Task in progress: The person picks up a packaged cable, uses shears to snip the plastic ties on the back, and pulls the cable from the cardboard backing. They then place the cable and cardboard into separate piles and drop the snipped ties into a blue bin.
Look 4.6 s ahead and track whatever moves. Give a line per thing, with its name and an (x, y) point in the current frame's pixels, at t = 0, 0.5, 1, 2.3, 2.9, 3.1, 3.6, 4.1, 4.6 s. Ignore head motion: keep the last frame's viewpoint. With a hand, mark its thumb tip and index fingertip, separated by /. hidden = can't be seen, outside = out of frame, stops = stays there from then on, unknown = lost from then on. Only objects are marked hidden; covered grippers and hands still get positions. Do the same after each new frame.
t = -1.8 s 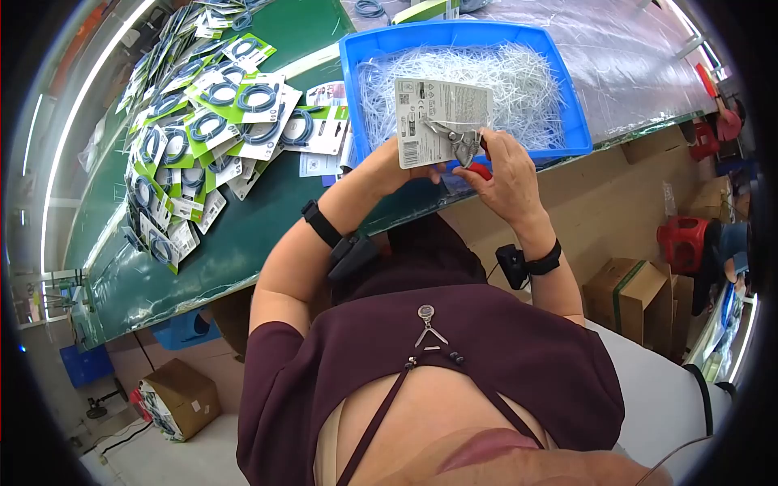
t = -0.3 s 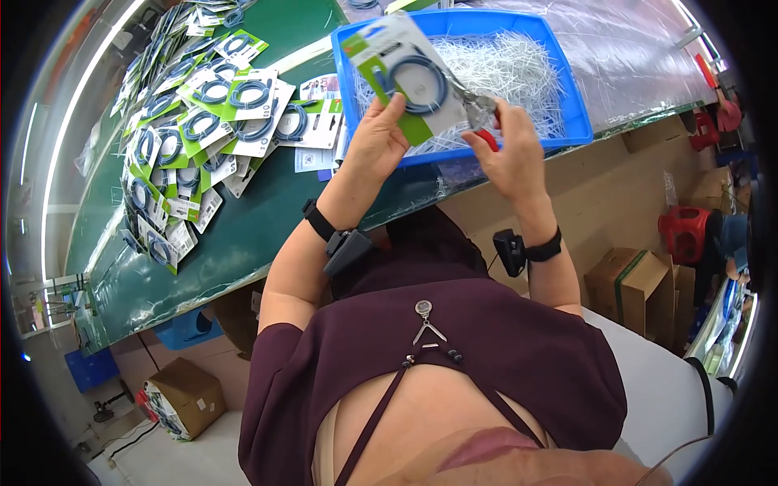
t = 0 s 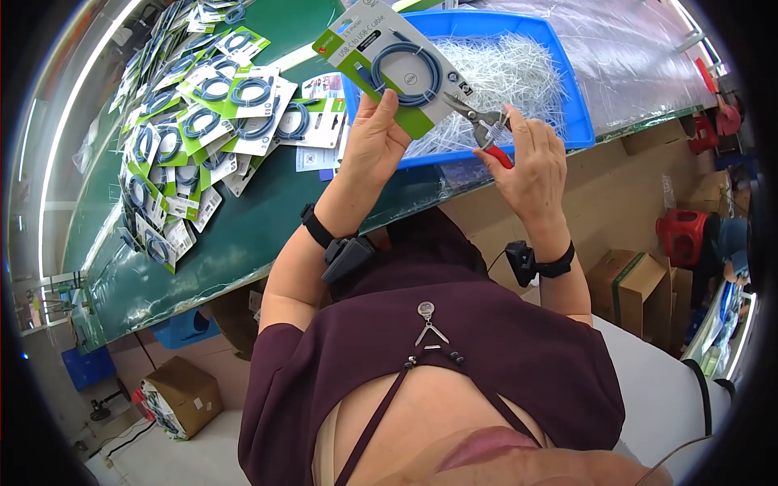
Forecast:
red-handled shears: (485, 126) (478, 122) (487, 96) (440, 33) (451, 68) (468, 97) (522, 112) (465, 113) (477, 114)
carded blue cable: (394, 69) (384, 77) (394, 73) (176, 213) hidden hidden hidden hidden hidden
carded blue cable: (248, 92) (248, 92) (248, 92) (248, 92) (248, 92) (248, 92) (256, 90) (384, 56) (428, 71)
left hand: (391, 91)/(391, 68) (401, 104)/(395, 81) (406, 102)/(400, 78) (184, 230)/(174, 215) (201, 326)/(187, 326) (204, 224)/(195, 213) (283, 95)/(254, 75) (334, 47)/(394, 35) (386, 65)/(439, 58)
right hand: (481, 151)/(510, 105) (482, 147)/(502, 101) (467, 117)/(489, 87) (435, 44)/(436, 27) (452, 71)/(429, 57) (470, 103)/(447, 84) (518, 120)/(496, 98) (461, 143)/(483, 97) (471, 139)/(494, 103)

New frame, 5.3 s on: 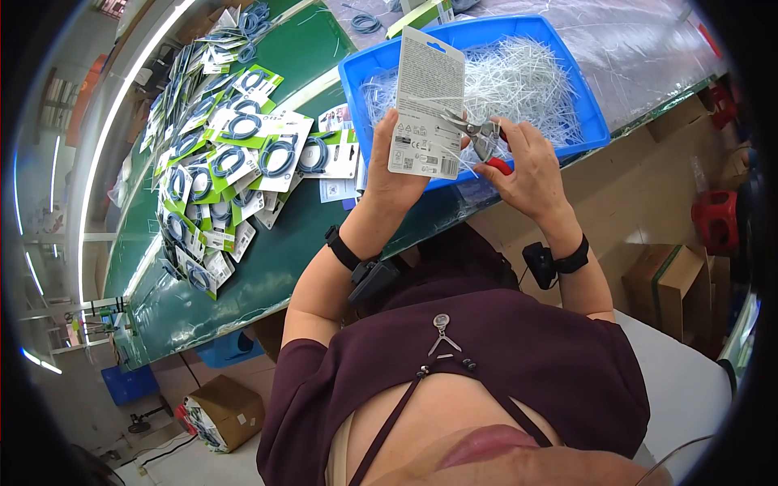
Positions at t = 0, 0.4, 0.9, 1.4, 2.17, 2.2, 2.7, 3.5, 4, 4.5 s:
red-handled shears: (484, 137) (476, 134) (480, 142) (482, 156) (479, 160) (479, 159) (524, 146) (493, 145) (489, 123) (454, 121)
carded blue cable: (428, 104) (443, 112) (449, 118) (431, 104) (436, 103) (438, 103) (422, 96) (405, 104) (414, 106) (384, 112)
left hand: (392, 108)/(439, 91) (403, 117)/(441, 105) (409, 119)/(447, 111) (388, 107)/(439, 94) (392, 109)/(444, 94) (395, 108)/(445, 95) (414, 107)/(414, 95) (405, 117)/(394, 99) (413, 125)/(406, 105) (381, 126)/(381, 109)
right hand: (481, 164)/(497, 122) (472, 159)/(488, 117) (473, 168)/(493, 129) (477, 186)/(497, 142) (476, 189)/(492, 146) (476, 190)/(492, 147) (498, 171)/(521, 139) (492, 166)/(510, 125) (476, 142)/(491, 113) (449, 137)/(444, 104)

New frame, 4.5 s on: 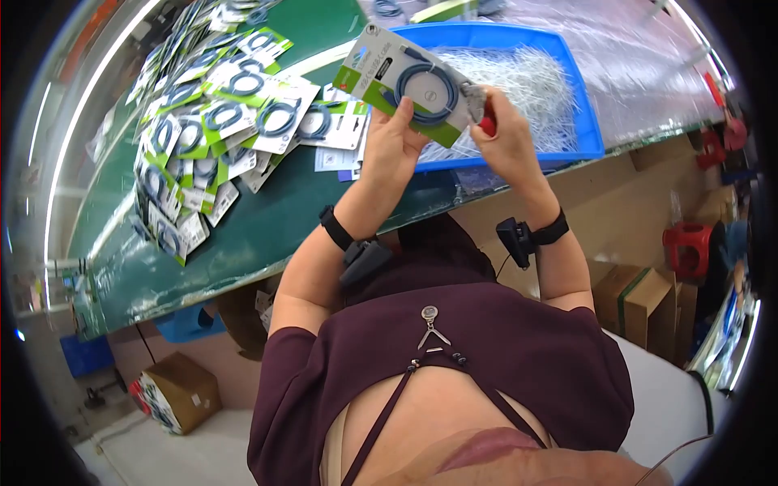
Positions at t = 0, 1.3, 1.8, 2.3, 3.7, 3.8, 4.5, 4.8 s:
red-handled shears: (478, 106) (576, 125) (538, 119) (476, 113) (512, 116) (521, 110) (514, 117) (506, 126)
carded blue cable: (328, 124) (329, 122) (299, 75) (375, 33) (453, 57) (460, 60) (471, 79) (466, 81)
left hand: (408, 96)/(409, 81) (308, 142)/(315, 116) (280, 96)/(281, 79) (344, 66)/(345, 40) (437, 81)/(431, 56) (441, 84)/(435, 57) (453, 99)/(446, 73) (449, 98)/(446, 72)
right hand: (469, 120)/(473, 89) (599, 147)/(549, 101) (548, 139)/(511, 102) (472, 141)/(493, 98) (509, 138)/(531, 112) (512, 130)/(536, 105) (509, 136)/(530, 116) (505, 148)/(528, 120)

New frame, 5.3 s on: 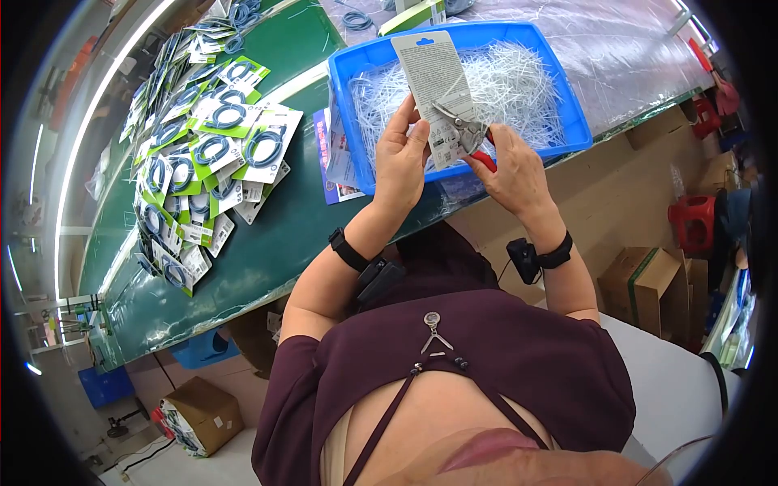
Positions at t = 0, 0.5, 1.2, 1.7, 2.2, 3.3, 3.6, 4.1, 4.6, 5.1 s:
red-handled shears: (470, 135) (526, 109) (472, 133) (466, 131) (476, 108) (461, 124) (464, 122) (430, 101) (460, 94) (496, 83)
carded blue cable: (438, 98) (471, 101) (382, 70) (392, 65) (383, 77) (364, 83) (360, 81) (377, 90) (388, 83) (185, 326)
left hand: (424, 121)/(417, 92) (463, 148)/(465, 114) (389, 117)/(386, 101) (394, 125)/(385, 105) (393, 126)/(386, 107) (389, 127)/(377, 106) (389, 129)/(377, 109) (409, 137)/(397, 114) (393, 133)/(388, 111) (214, 335)/(204, 332)
right hand: (468, 158)/(489, 132) (501, 113)/(496, 96) (470, 161)/(491, 117) (468, 156)/(484, 114) (457, 134)/(471, 103) (468, 147)/(478, 102) (477, 142)/(482, 100) (439, 122)/(440, 87) (453, 112)/(459, 81) (503, 81)/(471, 67)

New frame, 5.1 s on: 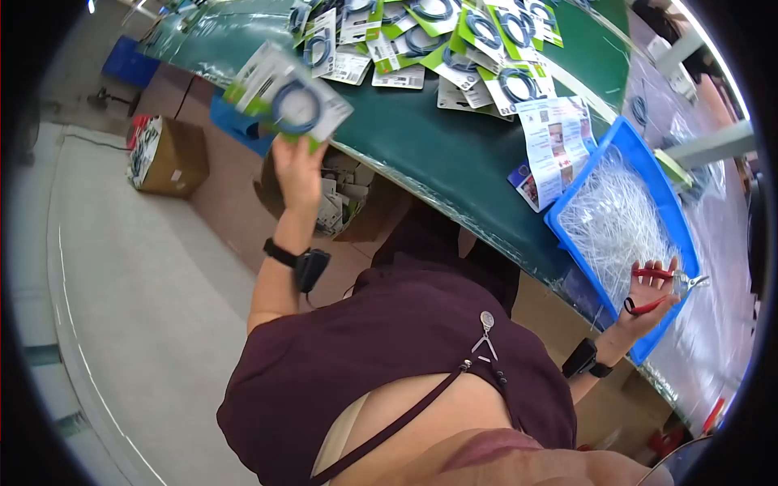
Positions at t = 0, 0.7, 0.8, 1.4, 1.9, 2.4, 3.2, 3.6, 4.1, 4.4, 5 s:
red-handled shears: (669, 286) (647, 280) (649, 287) (645, 283) (646, 290) (631, 275) (626, 273) (618, 285) (613, 285) (629, 276) (627, 274)
carded blue cable: (518, 85) (518, 85) (518, 85) (518, 85) (555, 87) (641, 197) (637, 226) (637, 209) (641, 221) (643, 233) (639, 234)
printed paper leaflet: (558, 146) (558, 146) (560, 138) (582, 146) (610, 158) stops
left hand: (303, 136)/(296, 122) (540, 142)/(556, 124) (561, 166)/(573, 145) (589, 125)/(593, 118) (552, 122)/(554, 71) (647, 166)/(661, 202) (644, 210)/(646, 216) (643, 191)/(650, 205) (646, 209)/(651, 211) (646, 226)/(653, 222) (641, 228)/(648, 226)
right hand: (675, 293)/(670, 257) (654, 298)/(640, 251) (656, 305)/(643, 259) (650, 295)/(638, 255) (650, 303)/(641, 259) (613, 284)/(646, 282) (613, 282)/(637, 279) (601, 298)/(632, 289) (597, 296)/(623, 288) (610, 287)/(640, 281) (609, 284)/(638, 279)

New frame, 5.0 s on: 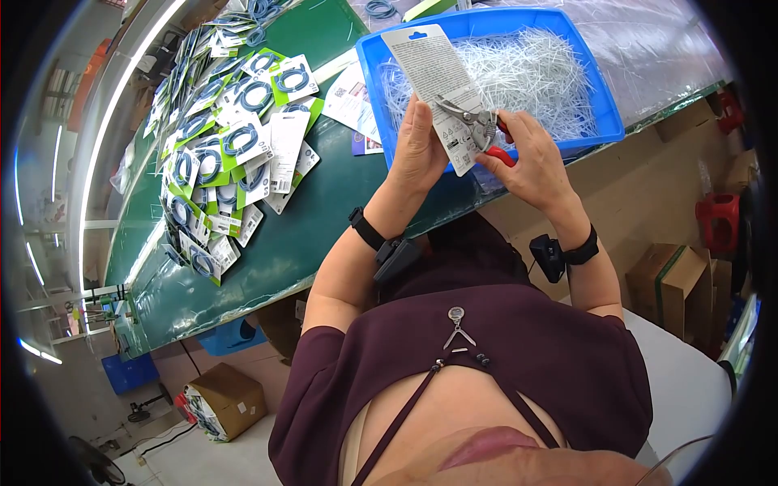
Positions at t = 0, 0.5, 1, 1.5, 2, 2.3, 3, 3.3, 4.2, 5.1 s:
red-handled shears: (483, 128) (497, 116) (527, 96) (493, 138) (487, 138) (487, 136) (488, 136) (489, 136) (457, 101) (453, 78)
carded blue cable: (440, 97) (446, 95) (441, 97) (397, 78) (388, 73) (396, 74) (408, 80) (430, 96) (374, 84) hidden
left hand: (418, 103)/(442, 78) (439, 101)/(432, 70) (438, 122)/(444, 99) (408, 105)/(406, 81) (416, 114)/(409, 90) (425, 121)/(415, 97) (433, 129)/(424, 108) (440, 135)/(428, 105) (408, 120)/(399, 92) (241, 308)/(227, 307)
right hand: (483, 155)/(498, 114) (479, 145)/(488, 112) (503, 118)/(502, 95) (496, 161)/(510, 114) (489, 165)/(501, 118) (490, 163)/(501, 118) (494, 161)/(505, 115) (498, 164)/(506, 119) (432, 113)/(437, 90) (461, 93)/(434, 67)

